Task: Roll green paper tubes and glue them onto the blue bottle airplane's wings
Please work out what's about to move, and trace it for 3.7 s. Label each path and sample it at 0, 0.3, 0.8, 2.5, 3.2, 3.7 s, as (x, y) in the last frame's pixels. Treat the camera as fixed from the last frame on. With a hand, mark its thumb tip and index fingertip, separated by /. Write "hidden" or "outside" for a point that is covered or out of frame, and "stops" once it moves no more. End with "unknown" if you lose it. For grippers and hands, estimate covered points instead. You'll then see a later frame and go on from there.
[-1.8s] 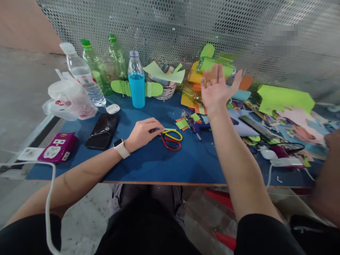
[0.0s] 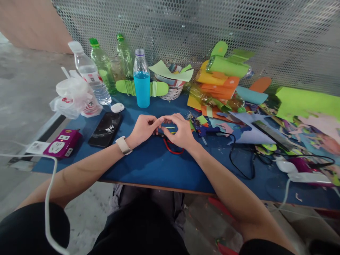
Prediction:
left hand: (167, 118)/(158, 131) (168, 118)/(165, 129) (165, 118)/(172, 123) (168, 128)/(162, 139) (162, 118)/(151, 137) (133, 66)/(125, 67)
right hand: (163, 127)/(160, 120) (162, 125)/(162, 125) (168, 120)/(167, 122) unknown

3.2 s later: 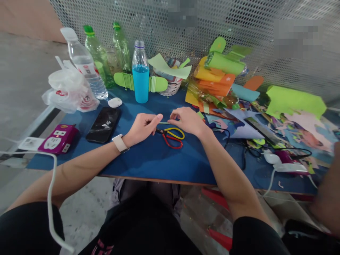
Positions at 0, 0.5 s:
left hand: (163, 114)/(151, 133) (132, 60)/(124, 61)
right hand: (169, 122)/(171, 123) (163, 124)/(162, 125)

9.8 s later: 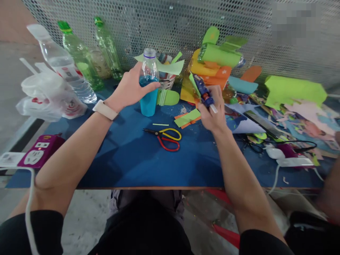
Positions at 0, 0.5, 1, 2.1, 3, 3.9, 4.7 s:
thin green paper tube: (161, 125) (161, 125) (161, 125) (164, 113) (170, 113) hidden (175, 90)
dark blue glue gun: (205, 93) (201, 119) (200, 122) (190, 123) stops
right hand: (196, 100)/(198, 97) (205, 124)/(197, 116) (208, 125)/(197, 118) (165, 115)/(163, 113) (165, 115)/(167, 114) (170, 113)/(167, 111) (169, 94)/(177, 91)

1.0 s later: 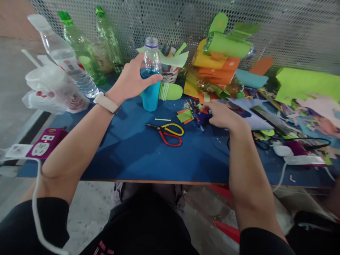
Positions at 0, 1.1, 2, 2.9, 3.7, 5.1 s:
thin green paper tube: (163, 120) (166, 107) (173, 107) hidden (177, 81) (167, 92)
dark blue glue gun: (204, 116) (194, 116) stops
right hand: (212, 121)/(201, 113) (168, 109)/(166, 107) (168, 109)/(170, 109) (172, 108)/(170, 105) (172, 86)/(180, 83) (161, 95)/(168, 82)

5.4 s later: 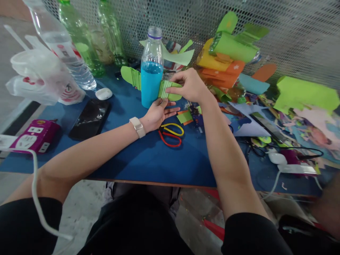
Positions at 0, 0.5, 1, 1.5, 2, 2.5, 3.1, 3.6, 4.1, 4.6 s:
left hand: (168, 97)/(168, 101) (170, 97)/(167, 100) (168, 98)/(171, 101) (167, 100)/(170, 102) (166, 108)/(169, 101) (165, 108)/(168, 99) (162, 106)/(168, 104) (156, 120)/(167, 111) (165, 128)/(175, 118) (165, 129)/(173, 116)
right hand: (161, 92)/(172, 90) (160, 95)/(179, 91) (157, 95)/(171, 92) (159, 96)/(174, 89) (159, 94)/(181, 87) (158, 93)/(178, 87) (164, 78)/(174, 77) (167, 111)/(165, 107) (170, 113)/(168, 114) (169, 111)/(168, 112)

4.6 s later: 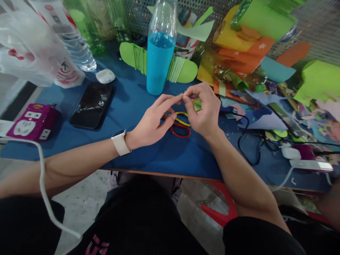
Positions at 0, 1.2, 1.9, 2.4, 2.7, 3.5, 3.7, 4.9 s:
left hand: (176, 119)/(187, 103) (175, 113)/(188, 99) (175, 117)/(188, 100) (178, 120)/(187, 94) (176, 119)/(187, 92) (175, 122)/(189, 100) (175, 121)/(189, 101) (172, 118)/(186, 99)
right hand: (182, 97)/(180, 99) (182, 95)/(179, 98) (179, 100)/(179, 102) (179, 100)/(179, 91) (181, 100)/(176, 92) (179, 100)/(178, 108) (182, 100)/(179, 105) (185, 99)/(180, 104)

